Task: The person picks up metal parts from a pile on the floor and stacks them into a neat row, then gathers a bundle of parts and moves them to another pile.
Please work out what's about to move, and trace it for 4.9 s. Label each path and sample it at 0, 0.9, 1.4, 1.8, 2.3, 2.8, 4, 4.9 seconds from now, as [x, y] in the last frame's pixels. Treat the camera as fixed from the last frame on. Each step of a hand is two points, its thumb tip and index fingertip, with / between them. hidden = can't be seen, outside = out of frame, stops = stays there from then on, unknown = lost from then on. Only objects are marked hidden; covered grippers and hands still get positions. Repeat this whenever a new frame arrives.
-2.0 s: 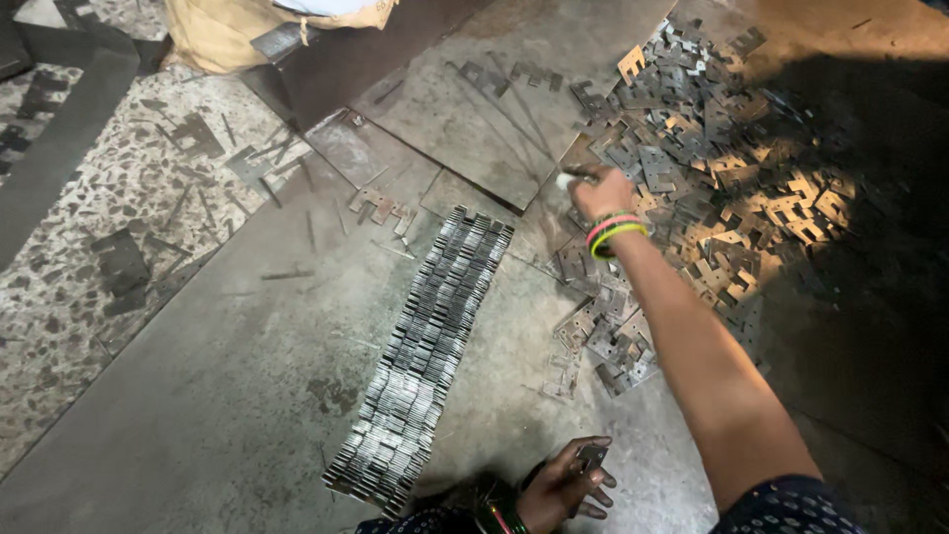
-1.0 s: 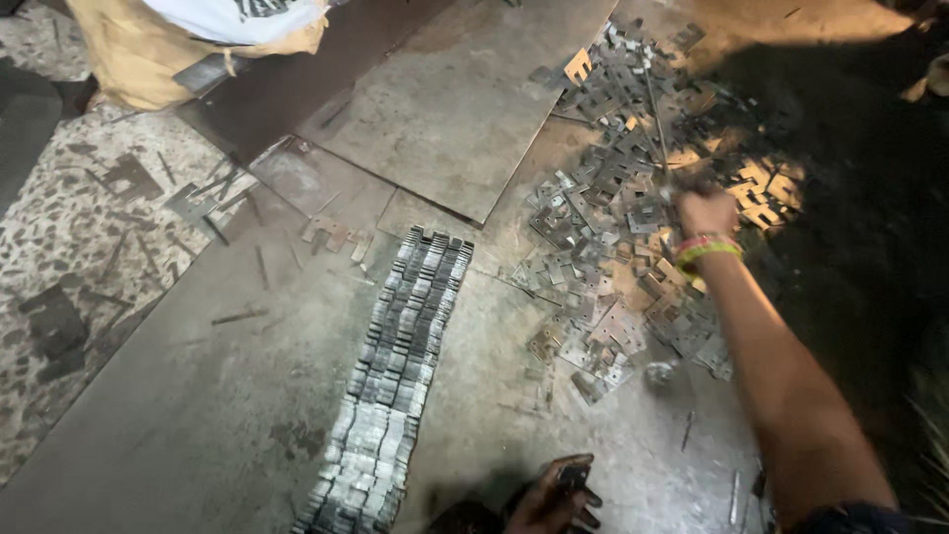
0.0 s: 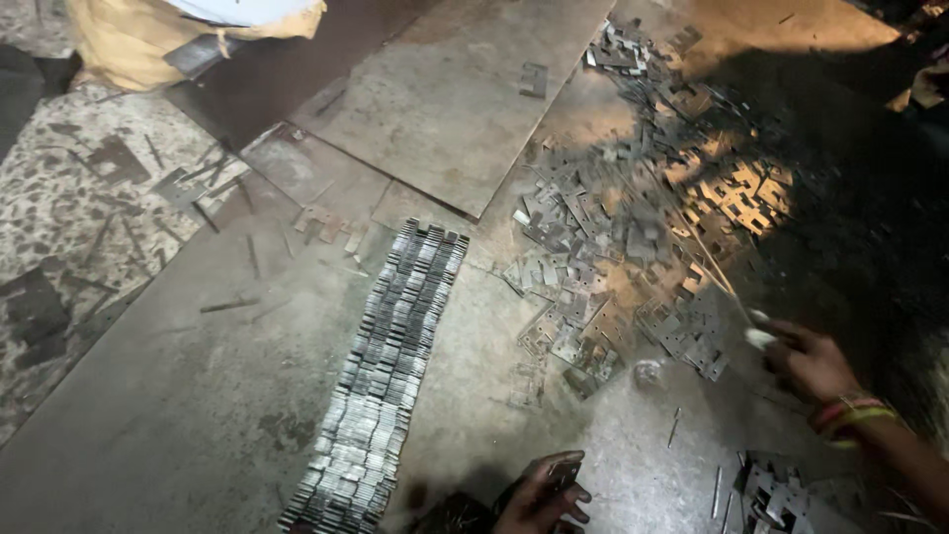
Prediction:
hooked metal wire rake: [706, 257] [659, 207] [707, 322] [635, 235] [677, 365] [606, 348] [712, 273] [759, 454]
small stack of notched metal plates: [560, 475] [569, 479] [559, 480] [559, 514] [560, 513] [556, 530] [554, 533] outside
left hand: [575, 497]/[576, 458] [582, 497]/[585, 462] [571, 489]/[570, 455] [570, 510]/[567, 475] [573, 509]/[572, 474] [568, 507]/[557, 477] [565, 504]/[557, 479] [632, 533]/[613, 500]
right hand: [767, 348]/[760, 325] [703, 277]/[705, 264] [805, 428]/[809, 400] [709, 337]/[714, 318] [784, 481]/[784, 452] [751, 468]/[751, 438] [731, 392]/[737, 376] outside

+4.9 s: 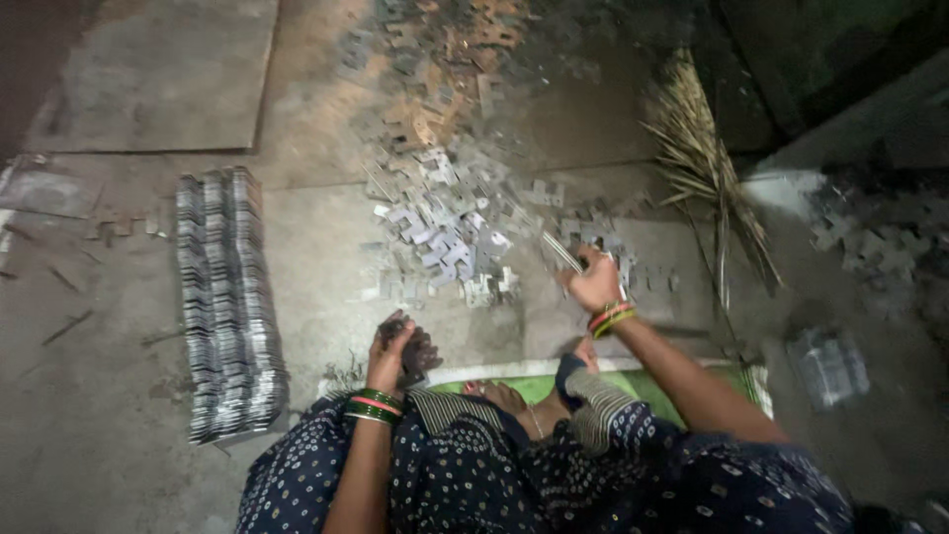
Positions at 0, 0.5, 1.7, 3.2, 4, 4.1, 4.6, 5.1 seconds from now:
hooked metal wire rake: [531, 225] [620, 164] [617, 196] stops
small stack of notched metal plates: [406, 347] [411, 352] [405, 361] [397, 375] [394, 373] [398, 371] [390, 376] [398, 378]
left hand: [412, 329]/[404, 317] [404, 322]/[401, 308] [393, 339]/[406, 330] [365, 345]/[400, 340] [370, 349]/[385, 336] [370, 346]/[387, 336] [348, 352]/[383, 335] [353, 351]/[392, 343]
right hand: [565, 274]/[570, 255] [659, 249]/[677, 225] [534, 216]/[528, 195] [462, 303]/[449, 304] [463, 325]/[459, 315] [464, 318]/[457, 308] [481, 269]/[457, 265] [434, 295]/[436, 273]

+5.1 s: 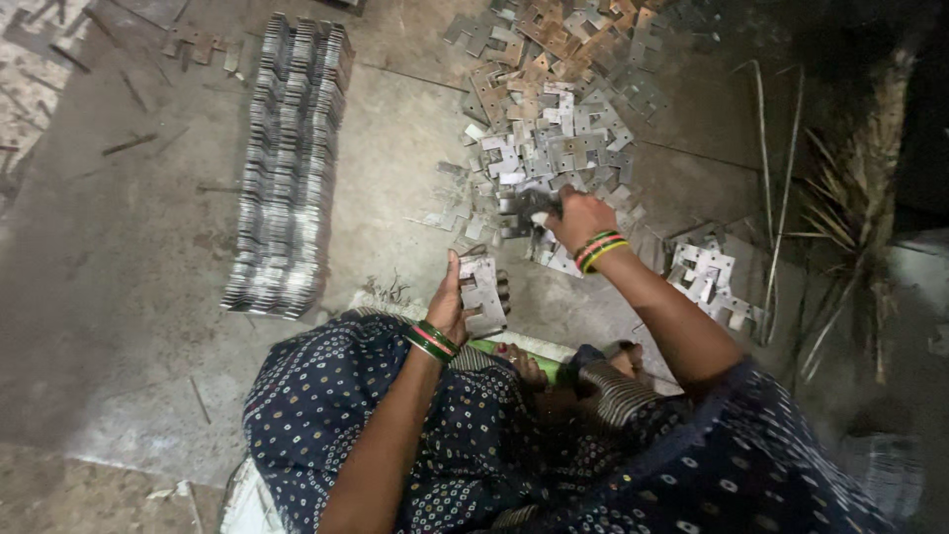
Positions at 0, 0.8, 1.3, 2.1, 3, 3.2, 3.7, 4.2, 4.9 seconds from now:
left hand: [449, 251]/[484, 258] [446, 258]/[484, 262] [447, 254]/[485, 262] [446, 251]/[487, 258] [452, 260]/[483, 268] [450, 264]/[478, 269] [459, 265]/[477, 263] [447, 259]/[472, 255] [479, 255]/[505, 265]
right hand: [546, 227]/[557, 205] [578, 218]/[597, 192] [560, 265]/[557, 250] [579, 231]/[571, 207] [564, 203]/[566, 180] [567, 199]/[567, 176] [530, 216]/[556, 192] [540, 244]/[536, 226] [597, 253]/[597, 241]

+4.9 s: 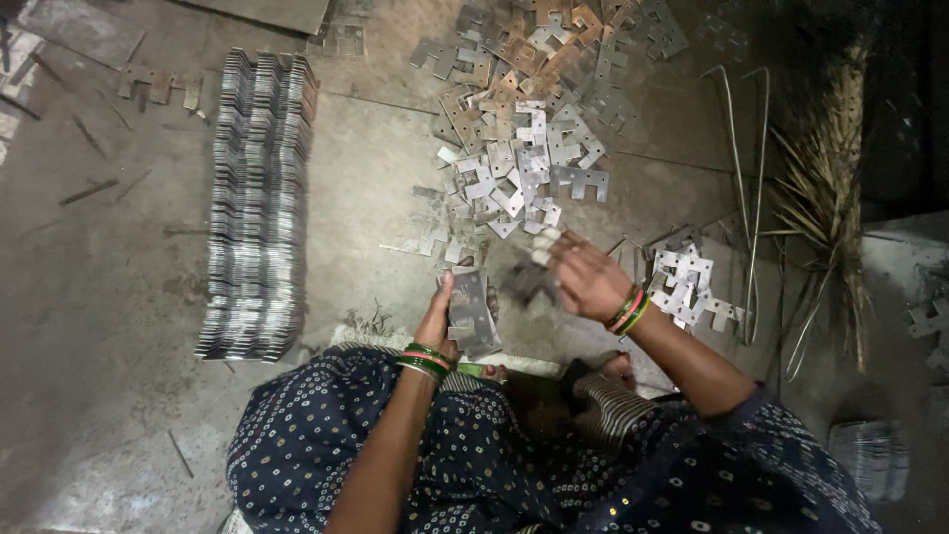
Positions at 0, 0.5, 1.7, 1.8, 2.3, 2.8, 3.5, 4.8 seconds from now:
small stack of notched metal plates: [472, 313] [462, 316] [459, 312] [459, 311] [457, 311] [450, 311] [447, 309] [440, 316]
left hand: [449, 276]/[476, 283] [434, 279]/[464, 284] [438, 286]/[461, 281] [443, 287]/[460, 278] [451, 296]/[454, 283] [423, 285]/[447, 281] [416, 292]/[440, 287] [430, 290]/[446, 287]
right hand: [563, 264]/[562, 252] [541, 231]/[564, 206] [571, 228]/[564, 216] [551, 241]/[546, 228] [532, 196]/[547, 184] [531, 241]/[518, 218] [514, 242]/[501, 211] [498, 212]/[511, 183]

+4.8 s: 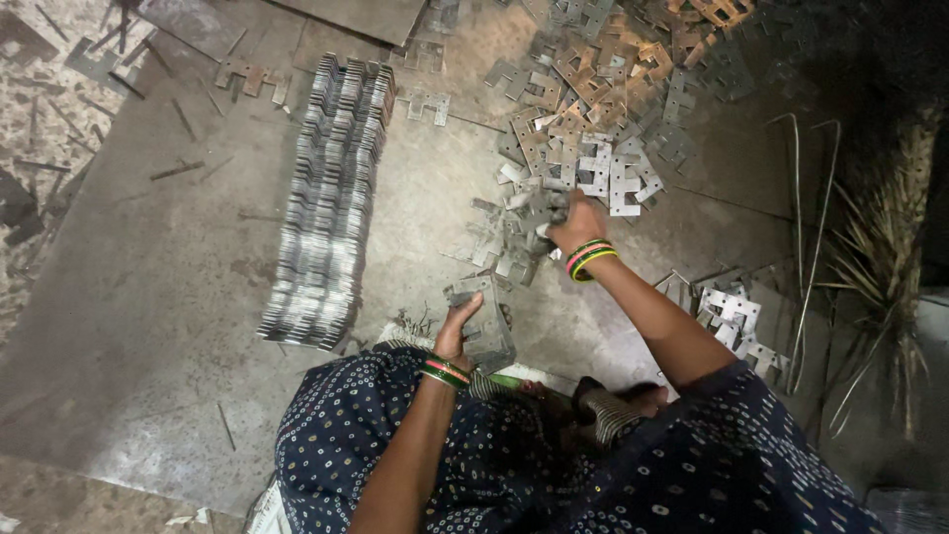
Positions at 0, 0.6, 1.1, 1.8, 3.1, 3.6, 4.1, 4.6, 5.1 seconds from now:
right hand: [549, 228]/[565, 202] [576, 259]/[572, 225] [559, 281]/[559, 254] [550, 260]/[552, 240] [562, 288]/[565, 267] [562, 262]/[558, 238] [567, 282]/[573, 264] [563, 289]/[545, 281] [570, 297]/[567, 275]

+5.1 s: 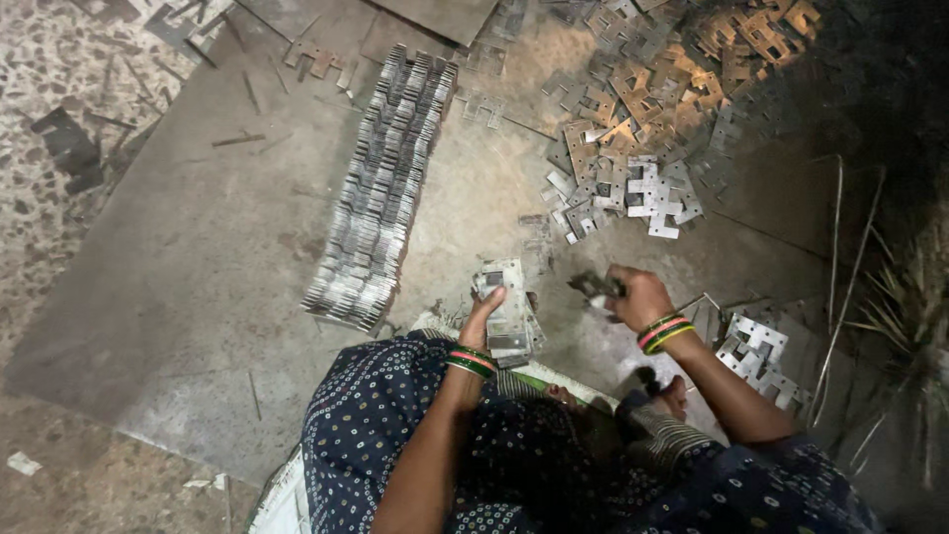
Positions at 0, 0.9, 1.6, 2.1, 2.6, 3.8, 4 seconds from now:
small stack of notched metal plates: [506, 311] [503, 285] [525, 286] [522, 288] [571, 329] [549, 299] [545, 291]
left hand: [503, 290]/[516, 286] [500, 282]/[511, 275] [528, 297]/[531, 282] [531, 295]/[529, 267] [585, 320]/[571, 297] [532, 265]/[522, 246] [396, 287]/[386, 265]
right hand: [605, 308]/[604, 286] [548, 269]/[567, 235] [544, 271]/[563, 229] [538, 273]/[557, 226] [548, 306]/[569, 253] [549, 328]/[565, 263] [552, 331]/[556, 280]

